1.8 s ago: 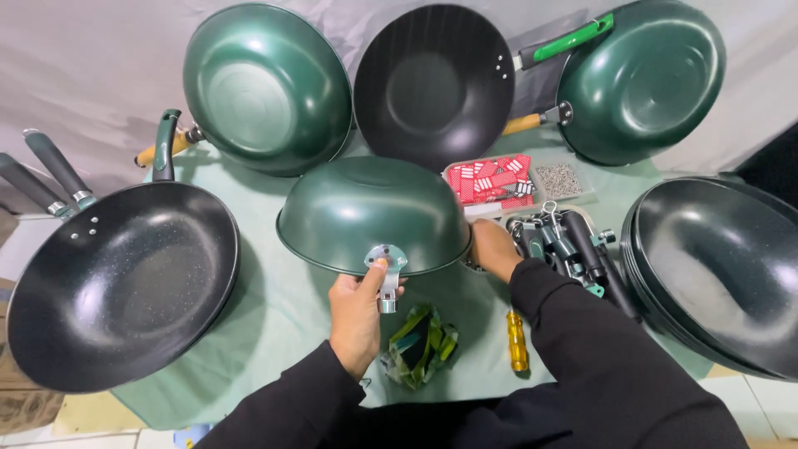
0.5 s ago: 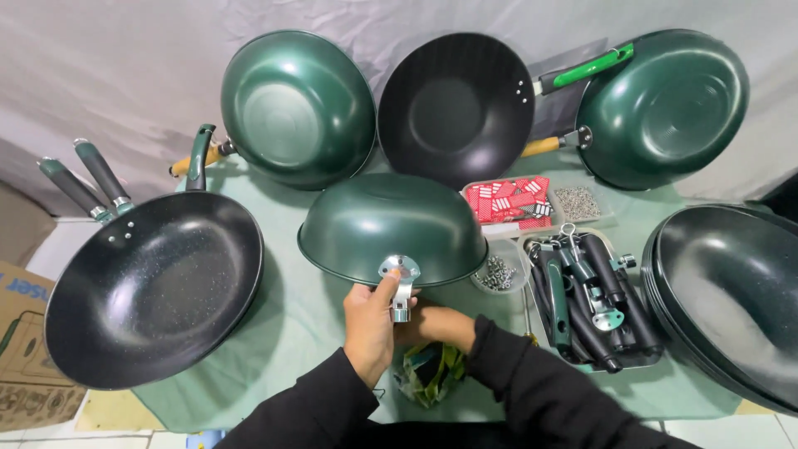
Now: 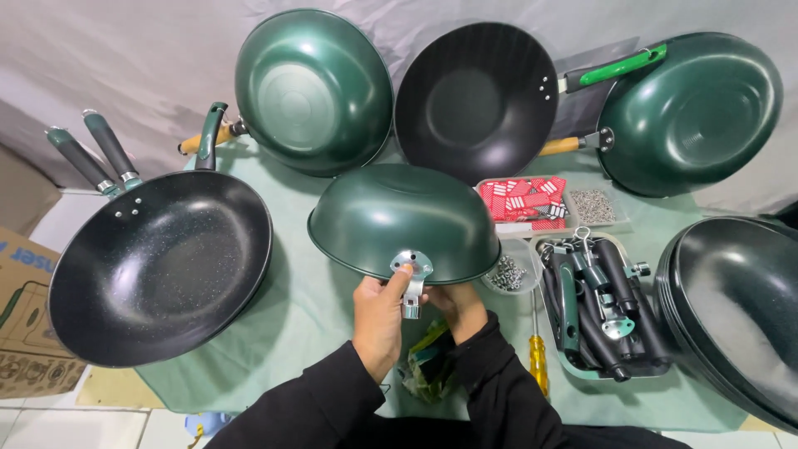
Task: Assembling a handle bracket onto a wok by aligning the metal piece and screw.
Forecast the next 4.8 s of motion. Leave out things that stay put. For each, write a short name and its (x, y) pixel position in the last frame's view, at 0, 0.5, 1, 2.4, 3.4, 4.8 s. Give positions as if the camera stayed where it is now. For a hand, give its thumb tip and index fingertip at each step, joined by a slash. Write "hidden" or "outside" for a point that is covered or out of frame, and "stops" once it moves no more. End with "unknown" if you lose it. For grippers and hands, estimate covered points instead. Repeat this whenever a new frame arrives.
left hand: (408, 265)/(410, 265) (407, 266)/(404, 271) (410, 271)/(406, 265) (418, 273)/(414, 267) (422, 263)/(420, 264) (427, 252)/(410, 269)
right hand: (437, 258)/(423, 255) (426, 261)/(418, 249) (420, 267)/(419, 255) (427, 253)/(420, 250) (461, 319)/(449, 311) (505, 259)/(511, 257)

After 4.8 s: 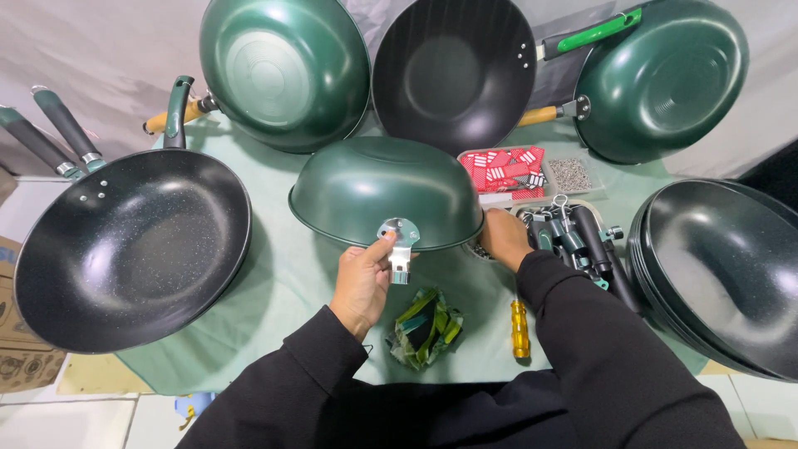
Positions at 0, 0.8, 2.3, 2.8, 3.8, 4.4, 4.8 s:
left hand: (403, 225)/(386, 243) (405, 226)/(390, 244) (412, 230)/(395, 249) (406, 237)/(406, 259) stops
right hand: (483, 232)/(489, 230) (485, 232)/(489, 222) (417, 215)/(414, 216) (413, 230)/(411, 233) stops

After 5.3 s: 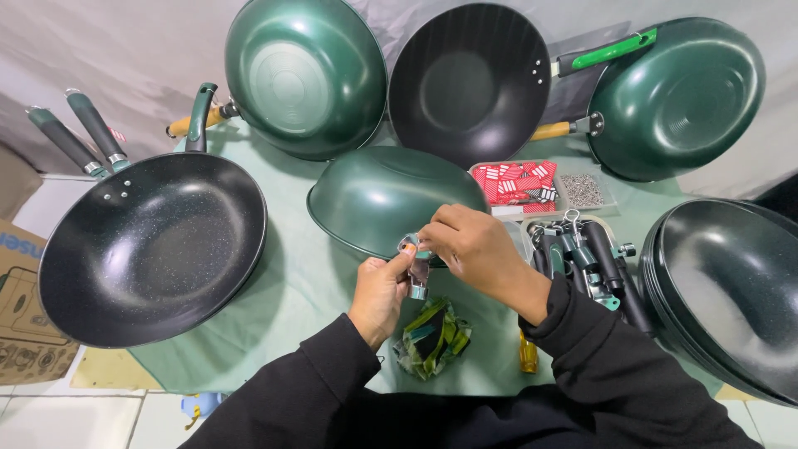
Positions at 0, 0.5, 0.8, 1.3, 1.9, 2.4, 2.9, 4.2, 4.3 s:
right hand: (419, 240)/(426, 239) (420, 238)/(424, 239) (421, 235)/(430, 228) (433, 223)/(428, 222) (421, 237)/(427, 237) (429, 230)/(427, 231) (423, 234)/(428, 243) stops

